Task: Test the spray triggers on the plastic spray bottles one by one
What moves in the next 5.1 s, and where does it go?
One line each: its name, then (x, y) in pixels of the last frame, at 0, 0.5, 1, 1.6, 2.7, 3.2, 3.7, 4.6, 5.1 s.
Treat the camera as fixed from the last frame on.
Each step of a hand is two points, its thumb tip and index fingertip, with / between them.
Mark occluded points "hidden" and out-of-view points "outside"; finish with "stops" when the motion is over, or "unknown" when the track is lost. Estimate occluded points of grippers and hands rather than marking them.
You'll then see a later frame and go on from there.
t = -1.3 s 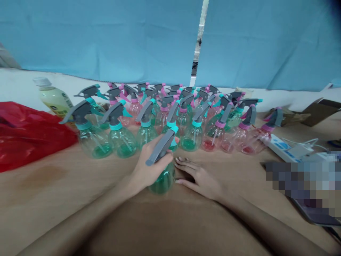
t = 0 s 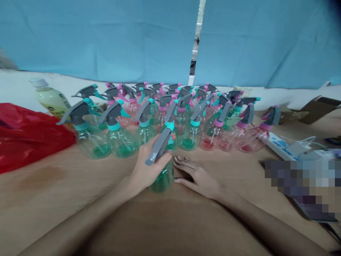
left hand: (169, 151)/(174, 140) (168, 152)/(173, 140) (168, 155)/(174, 150) (169, 153)/(176, 141) (168, 155)/(178, 139) (168, 154)/(179, 145) (168, 153)/(177, 144) (169, 154)/(177, 144) (168, 153)/(173, 152)

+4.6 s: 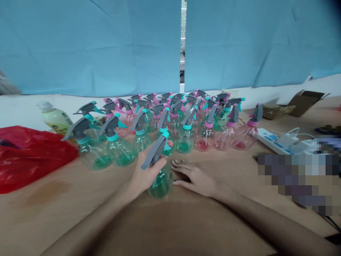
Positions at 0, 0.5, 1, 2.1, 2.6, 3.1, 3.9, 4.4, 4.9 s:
green spray bottle with grey and teal trigger: (159, 174) (159, 174) (158, 175) (159, 175) (159, 174) (159, 174) (158, 175) (161, 172) (139, 184)
left hand: (164, 157)/(170, 148) (163, 157)/(168, 155) (163, 157)/(168, 154) (163, 157)/(166, 158) unknown

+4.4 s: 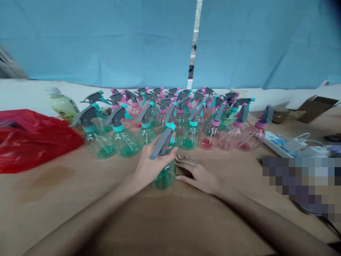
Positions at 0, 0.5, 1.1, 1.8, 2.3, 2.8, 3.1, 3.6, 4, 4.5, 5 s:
green spray bottle with grey and teal trigger: (164, 166) (143, 175) (53, 165) (75, 150) (70, 150) (67, 143) stops
green spray bottle with grey and teal trigger: (98, 138) (98, 138) (98, 138) (96, 146) (96, 149) (87, 169) (98, 193) (159, 180) (169, 175) (164, 170) (162, 171)
left hand: (175, 149)/(174, 138) (151, 165)/(150, 163) (45, 151)/(47, 161) (66, 134)/(74, 138) (56, 139)/(60, 134) (43, 174)/(43, 157) (99, 186)/(97, 159) (173, 164)/(177, 143) (178, 159)/(187, 142) (171, 153)/(180, 141) (169, 154)/(178, 146)
right hand: (179, 180)/(174, 162) (176, 180)/(173, 166) (92, 164)/(99, 148) (77, 149)/(97, 129) (78, 152)/(99, 133) (67, 178)/(92, 157) (87, 204)/(103, 174) (152, 192)/(163, 165) (184, 183)/(182, 163) (183, 167)/(178, 160) (184, 168)/(178, 160)

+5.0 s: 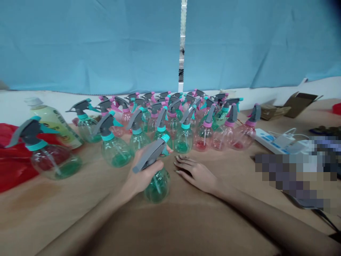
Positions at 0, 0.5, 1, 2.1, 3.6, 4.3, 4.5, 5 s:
left hand: (162, 161)/(171, 151) (165, 159)/(172, 144) (167, 156)/(171, 145) (165, 157)/(170, 147) (165, 156)/(169, 147) (166, 155)/(170, 147) (166, 156)/(168, 153) (164, 156)/(170, 143)

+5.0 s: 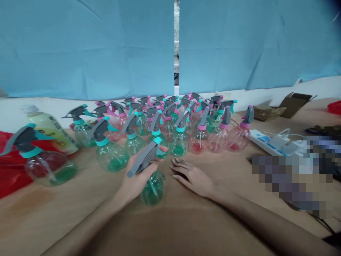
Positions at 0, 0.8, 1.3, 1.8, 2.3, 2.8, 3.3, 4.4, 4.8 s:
left hand: (157, 161)/(164, 148) (158, 161)/(164, 150) (157, 161)/(157, 165) (158, 160)/(158, 165) (159, 160)/(159, 162) (158, 160)/(165, 151) (158, 161)/(166, 153) (161, 159)/(165, 148) (160, 159)/(165, 152)

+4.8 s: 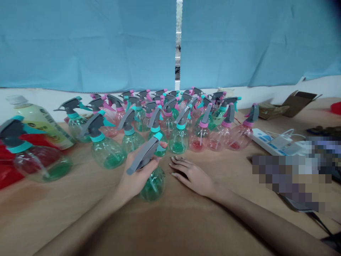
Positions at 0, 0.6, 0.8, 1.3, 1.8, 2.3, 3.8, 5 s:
green spray bottle with grey and teal trigger: (151, 176) (151, 177) (151, 178) (150, 178) (151, 179) (150, 175) (70, 158) (70, 158)
green spray bottle with grey and teal trigger: (106, 148) (106, 148) (106, 148) (106, 148) (106, 148) (106, 148) (102, 154) (142, 205)
left hand: (159, 157)/(164, 150) (155, 158)/(162, 154) (155, 159)/(161, 156) (158, 155)/(164, 144) (165, 164)/(159, 139) (150, 184)/(143, 161) (65, 166)/(59, 158) (166, 179)/(167, 157)
right hand: (175, 176)/(168, 166) (175, 176)/(168, 166) (174, 176)/(168, 166) (175, 176)/(168, 167) (178, 179)/(172, 168) (199, 206)/(191, 187) (87, 160)/(109, 136) (126, 236)/(138, 182)

